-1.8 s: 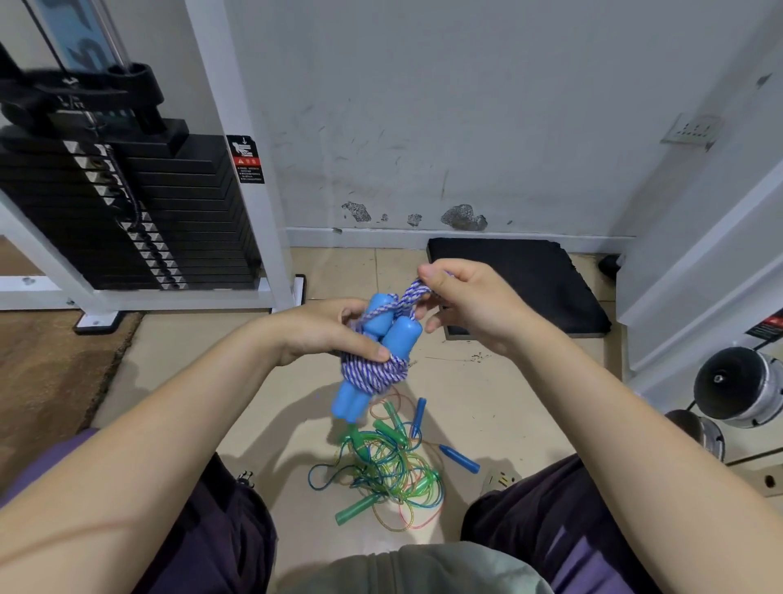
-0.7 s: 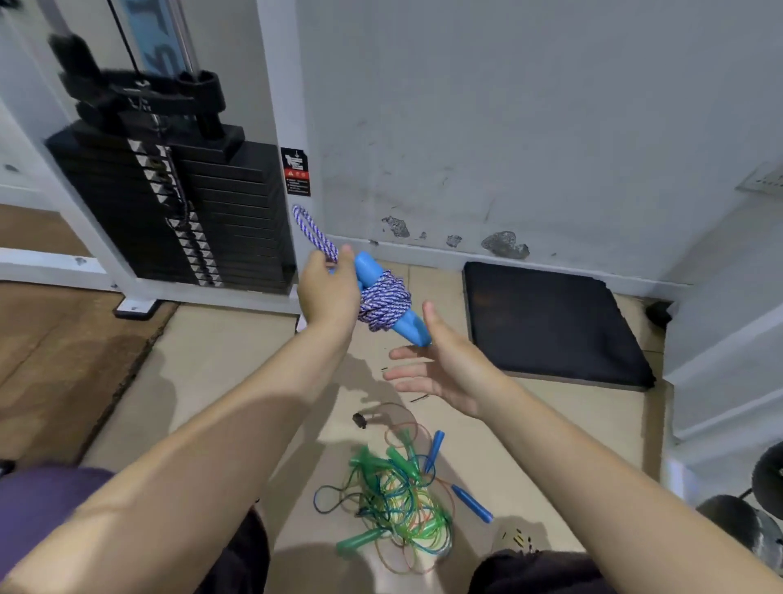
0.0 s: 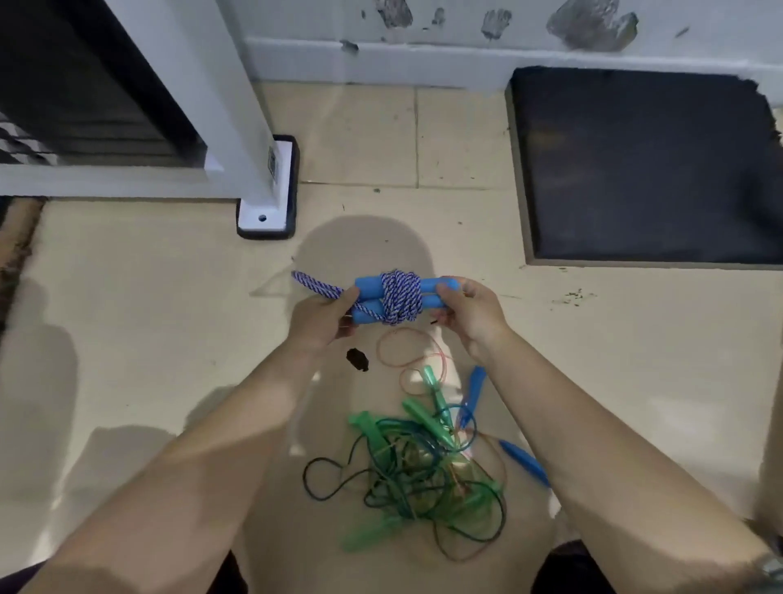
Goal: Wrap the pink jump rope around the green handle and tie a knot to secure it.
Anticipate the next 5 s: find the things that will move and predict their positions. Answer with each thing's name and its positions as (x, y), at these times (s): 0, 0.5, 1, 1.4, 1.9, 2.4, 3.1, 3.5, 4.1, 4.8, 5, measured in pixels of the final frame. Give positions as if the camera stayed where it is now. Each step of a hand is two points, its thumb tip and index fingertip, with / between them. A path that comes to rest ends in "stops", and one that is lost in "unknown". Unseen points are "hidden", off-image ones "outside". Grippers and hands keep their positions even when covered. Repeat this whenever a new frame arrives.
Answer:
purple jump rope with blue handles: (399, 298) (382, 277) stops
pink jump rope with green handles: (418, 398) (418, 398) (422, 410) (449, 407) hidden hidden hidden hidden hidden hidden hidden
left hand: (353, 291)/(354, 305) (387, 354)/(374, 359) (409, 383)/(409, 380) (463, 345)/(428, 344) unknown
right hand: (439, 291)/(435, 289) (428, 364)/(442, 351) (418, 396)/(425, 398) (480, 374)/(469, 361) unknown

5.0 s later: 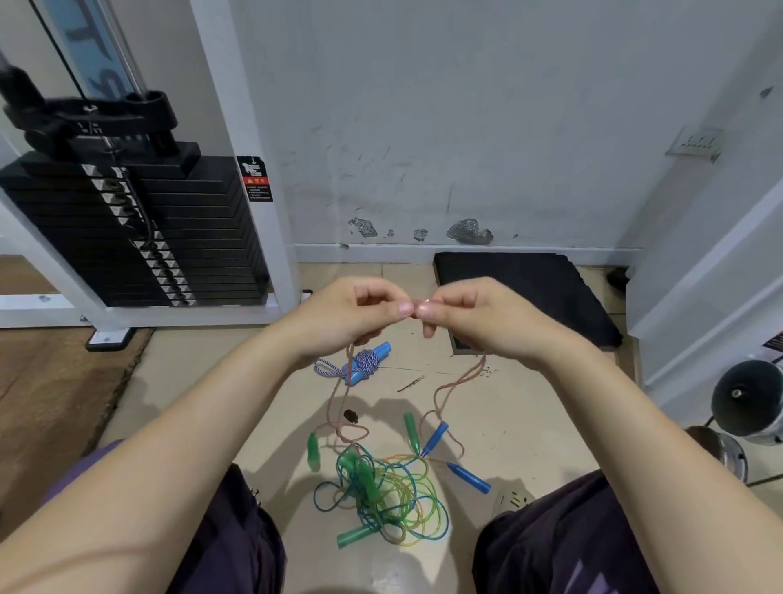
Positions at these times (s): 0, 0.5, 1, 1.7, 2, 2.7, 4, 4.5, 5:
pink jump rope with green handles: (391, 361) (392, 333) (401, 337) (391, 337) (395, 338) (396, 333) (409, 322) (382, 316) (386, 350)
left hand: (413, 305)/(413, 318) (392, 286)/(393, 315) (408, 331)/(401, 349) (401, 287)/(401, 304) (393, 275)/(408, 285) (386, 285)/(408, 288) (360, 267)/(365, 280) (326, 249)/(331, 258) (397, 357)/(399, 341)
right hand: (414, 305)/(427, 328) (453, 263)/(440, 279) (461, 249)/(449, 260) (418, 298)/(419, 306) (435, 279)/(432, 291) (436, 286)/(442, 289) (422, 281)/(429, 281) (448, 275)/(452, 282) (441, 267)/(442, 275)

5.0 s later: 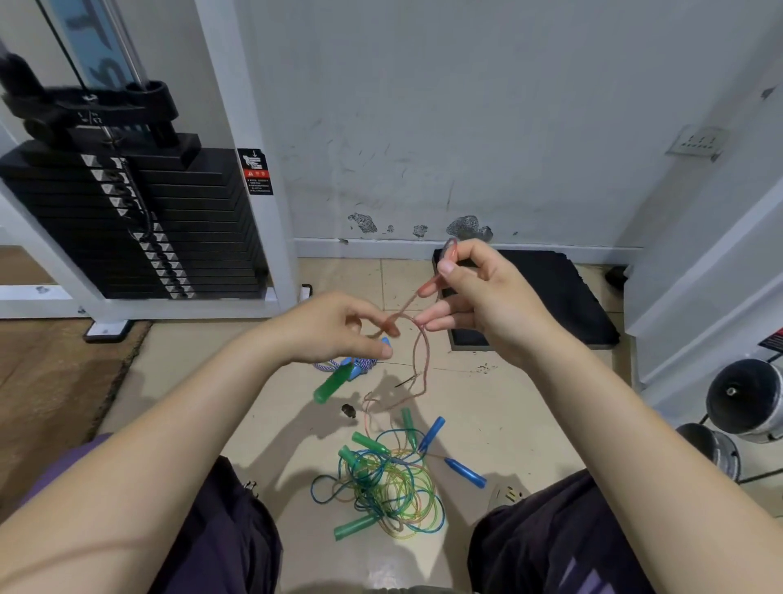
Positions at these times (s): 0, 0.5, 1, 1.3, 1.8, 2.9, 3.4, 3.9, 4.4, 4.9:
pink jump rope with green handles: (385, 343) (383, 350) (381, 305) (385, 308) (381, 333) (347, 293) (398, 340) (352, 298) (367, 307) (345, 297)
left hand: (396, 351)/(399, 334) (408, 301)/(408, 327) (393, 297)/(399, 314) (385, 328)/(377, 333) (364, 272)/(378, 277) (374, 275)/(352, 296) (434, 364)/(433, 358) (390, 258)/(399, 270) (409, 318)/(400, 325) (384, 295)/(379, 313)
right hand: (441, 261)/(443, 269) (412, 292)/(418, 294) (439, 287)/(446, 292) (446, 274)/(448, 297) (431, 300)/(437, 311) (475, 247)/(471, 270) (431, 275)/(426, 287) (409, 335)/(402, 343) (416, 297)/(409, 304) (424, 286)/(450, 293)

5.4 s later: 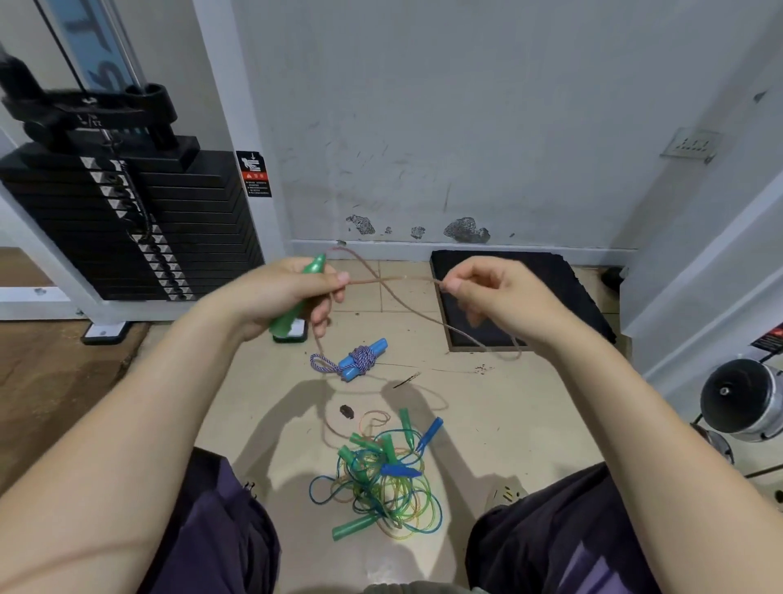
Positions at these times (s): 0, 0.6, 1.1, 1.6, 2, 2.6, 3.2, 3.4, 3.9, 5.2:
pink jump rope with green handles: (321, 288) (346, 305) (349, 303) (328, 291) (328, 286) (338, 297) (307, 277) (354, 306) (355, 308) (342, 301)
left hand: (354, 282)/(340, 300) (389, 299)/(373, 317) (395, 296)/(381, 322) (371, 275)/(341, 299) (372, 275)/(352, 301) (383, 287)/(379, 309) (345, 254)/(341, 280) (396, 298)/(383, 318) (400, 298)/(392, 313) (385, 283)/(381, 306)
right hand: (448, 283)/(445, 286) (408, 323)/(416, 301) (394, 325)/(408, 324) (405, 306)/(410, 306) (435, 276)/(440, 283) (428, 286)/(432, 284) (464, 256)/(477, 254) (393, 322)/(406, 304) (400, 318)/(412, 302) (448, 267)/(461, 259)

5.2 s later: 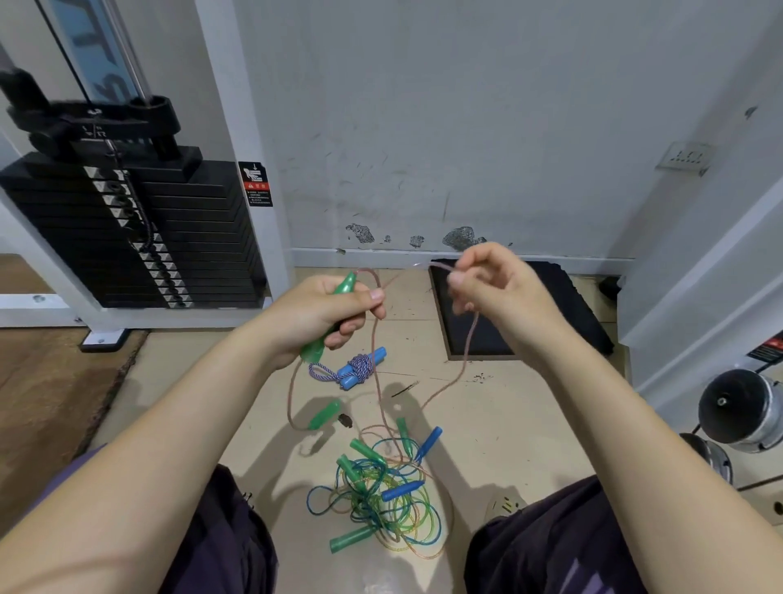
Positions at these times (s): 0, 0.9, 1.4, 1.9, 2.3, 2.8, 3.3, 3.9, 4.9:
pink jump rope with green handles: (343, 312) (354, 328) (350, 333) (348, 347) (361, 358) (368, 353) (380, 342) (360, 295) (389, 324)
left hand: (386, 294)/(381, 317) (397, 318)/(393, 332) (398, 315)/(389, 330) (398, 316)/(392, 333) (409, 361)/(412, 356) (408, 360)/(405, 361) (399, 354)/(380, 365) (378, 324)/(364, 312) (402, 337)/(399, 339)
right hand: (447, 279)/(460, 271) (401, 329)/(407, 319) (395, 331)/(400, 307) (402, 324)/(404, 303) (405, 319)/(403, 301) (402, 318)/(399, 319) (411, 310)/(413, 314) (407, 331)/(414, 329) (403, 325)/(404, 309)

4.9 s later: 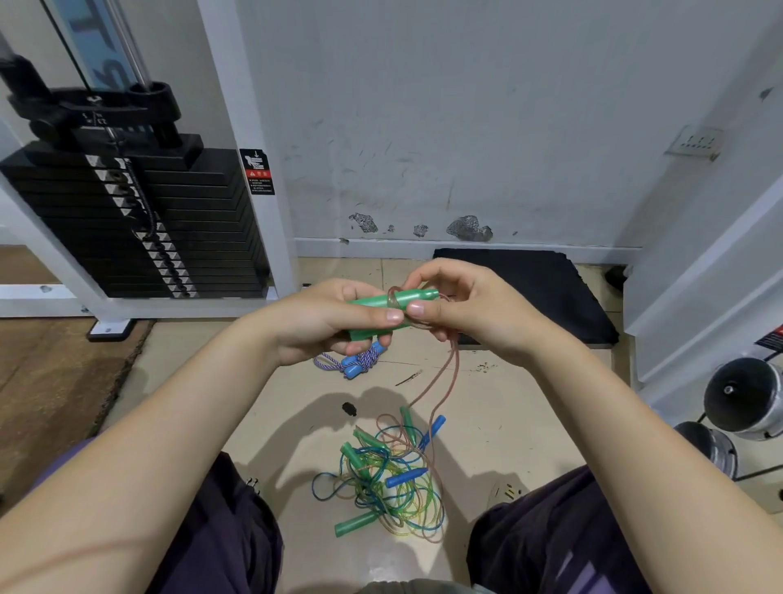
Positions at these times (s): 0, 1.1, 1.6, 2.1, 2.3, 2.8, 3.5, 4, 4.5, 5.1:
pink jump rope with green handles: (391, 310) (397, 297) (398, 308) (379, 252) (383, 252) (388, 258) (393, 295) (419, 334) (417, 331) (411, 323)
left hand: (404, 323)/(402, 324) (398, 304)/(397, 297) (402, 315)/(400, 325) (370, 262)/(371, 276) (372, 263)/(376, 272) (379, 265)/(386, 264) (384, 296)/(387, 289) (416, 329)/(417, 337) (418, 329)/(407, 338) (411, 323)/(400, 327)
right hand: (406, 310)/(407, 295) (412, 284)/(408, 280) (409, 296)/(404, 290) (397, 292)/(382, 310) (403, 287)/(393, 307) (403, 286)/(396, 317) (413, 280)/(427, 298) (416, 274)/(429, 294) (412, 282)/(416, 292) (412, 287)/(429, 295)

